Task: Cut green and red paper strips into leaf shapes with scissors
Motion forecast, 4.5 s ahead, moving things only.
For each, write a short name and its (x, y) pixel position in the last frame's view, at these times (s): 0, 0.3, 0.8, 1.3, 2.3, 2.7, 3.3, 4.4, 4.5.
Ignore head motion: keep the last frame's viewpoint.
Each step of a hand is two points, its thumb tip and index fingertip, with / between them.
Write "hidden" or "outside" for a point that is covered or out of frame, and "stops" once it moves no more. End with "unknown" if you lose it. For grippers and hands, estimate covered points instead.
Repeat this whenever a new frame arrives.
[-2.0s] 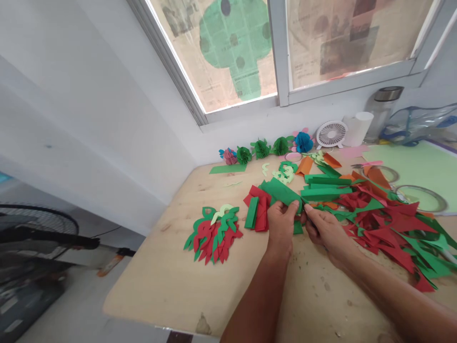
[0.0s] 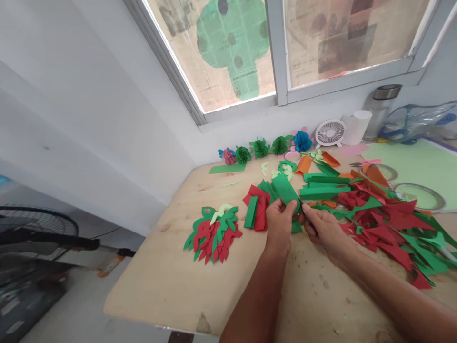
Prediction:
left hand: (300, 199)/(298, 199) (302, 199)/(300, 205) (300, 197)/(297, 200) (301, 199)/(298, 202) (295, 198)/(291, 205) (294, 198)/(290, 207) stops

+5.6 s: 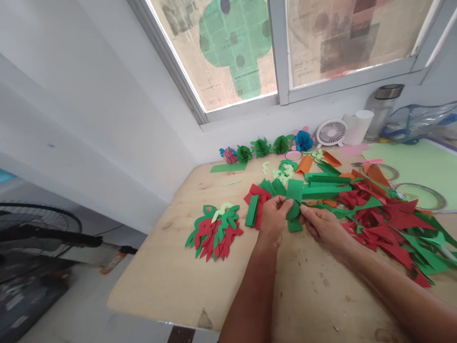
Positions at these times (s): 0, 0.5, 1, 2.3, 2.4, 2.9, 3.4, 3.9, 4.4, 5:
small dark scissors: (305, 217) (305, 216) hidden (320, 228) (320, 228) (320, 227) (320, 227) (321, 227) (319, 227) (315, 224)
left hand: (296, 198)/(290, 207) (293, 197)/(289, 203) (305, 202)/(300, 208) (301, 202)/(298, 204) (302, 202)/(298, 204) (304, 201)/(299, 204) (304, 201)/(300, 203) (304, 202)/(299, 204) (302, 203)/(298, 204) (297, 199)/(292, 201)
right hand: (299, 205)/(302, 225) (299, 205)/(303, 224) (303, 203)/(309, 222) (306, 203)/(311, 223) (305, 202)/(310, 222) (306, 202)/(313, 223) (306, 202)/(311, 223) (305, 203)/(304, 222) (305, 203)/(305, 224) (305, 204)/(316, 226)

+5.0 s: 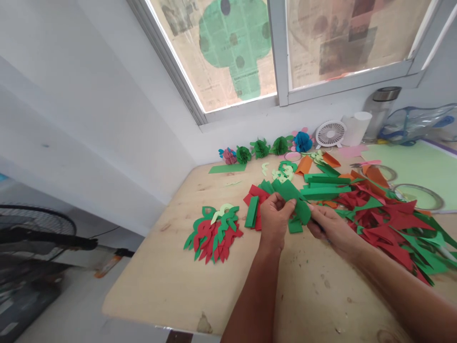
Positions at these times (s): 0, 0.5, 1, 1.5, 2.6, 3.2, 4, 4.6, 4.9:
small dark scissors: (316, 225) (312, 221) (312, 220) (317, 221) (325, 229) stops
left hand: (298, 199)/(292, 202) (297, 199)/(290, 200) (297, 198)/(289, 201) (303, 201)/(295, 208) (309, 202)/(305, 206) stops
right hand: (306, 204)/(316, 227) (303, 204)/(309, 225) (303, 205)/(311, 226) (308, 201)/(315, 222) (312, 201)/(313, 223) (310, 203)/(308, 223) (310, 202)/(316, 227) (309, 202)/(312, 223) (309, 202)/(311, 223)

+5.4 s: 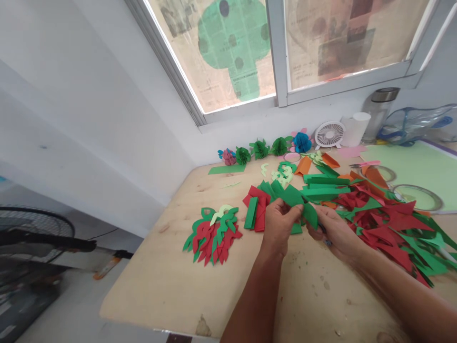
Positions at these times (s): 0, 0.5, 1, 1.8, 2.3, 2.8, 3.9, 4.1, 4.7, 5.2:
small dark scissors: (322, 231) (317, 224) (311, 224) (309, 222) stops
folded green paper strip: (301, 203) (299, 207) (296, 210) (295, 211) (296, 212) (296, 213) (298, 216) (299, 217) (298, 221) (298, 224)
left hand: (305, 205)/(303, 207) (301, 202)/(290, 211) (296, 199)/(291, 204) (296, 198)/(289, 205) (298, 198)/(291, 205) (298, 198)/(291, 205) (302, 202)/(294, 209) stops
right hand: (306, 204)/(312, 225) (306, 203)/(315, 225) (301, 208)/(313, 228) (302, 206)/(313, 230) (302, 205)/(313, 230) (302, 206)/(315, 234) (302, 205)/(312, 227) stops

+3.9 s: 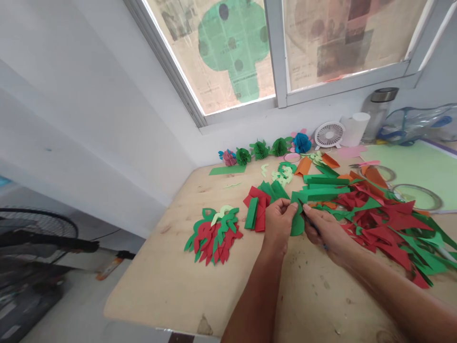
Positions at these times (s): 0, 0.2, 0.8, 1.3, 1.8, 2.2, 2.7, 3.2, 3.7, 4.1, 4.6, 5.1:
small dark scissors: (309, 222) (309, 222) (309, 221) (308, 221) (307, 220) (307, 220) (307, 219) (307, 219) (308, 216) (309, 213) (325, 202) (315, 214)
folded green paper strip: (298, 216) (298, 217) (298, 220) (298, 223) (296, 224) (299, 224) (299, 225) (297, 227) (296, 226) (292, 215) (296, 205) (285, 194)
left hand: (301, 202)/(294, 209) (302, 203)/(295, 210) (302, 201)/(296, 210) (301, 203)/(296, 211) (300, 203)/(296, 211) (303, 203)/(299, 211) (304, 203)/(299, 213) (302, 206)/(298, 214) (302, 206)/(298, 212) (289, 197)/(284, 199) (303, 206)/(300, 209) (288, 196)/(287, 197)
right hand: (302, 205)/(312, 227) (302, 205)/(312, 228) (302, 206)/(313, 228) (301, 206)/(314, 229) (301, 206)/(313, 229) (302, 205)/(314, 228) (302, 205)/(316, 229) (303, 205)/(316, 230) (305, 203)/(315, 225) (293, 218)/(300, 220) (309, 201)/(316, 208) (311, 199)/(307, 213)

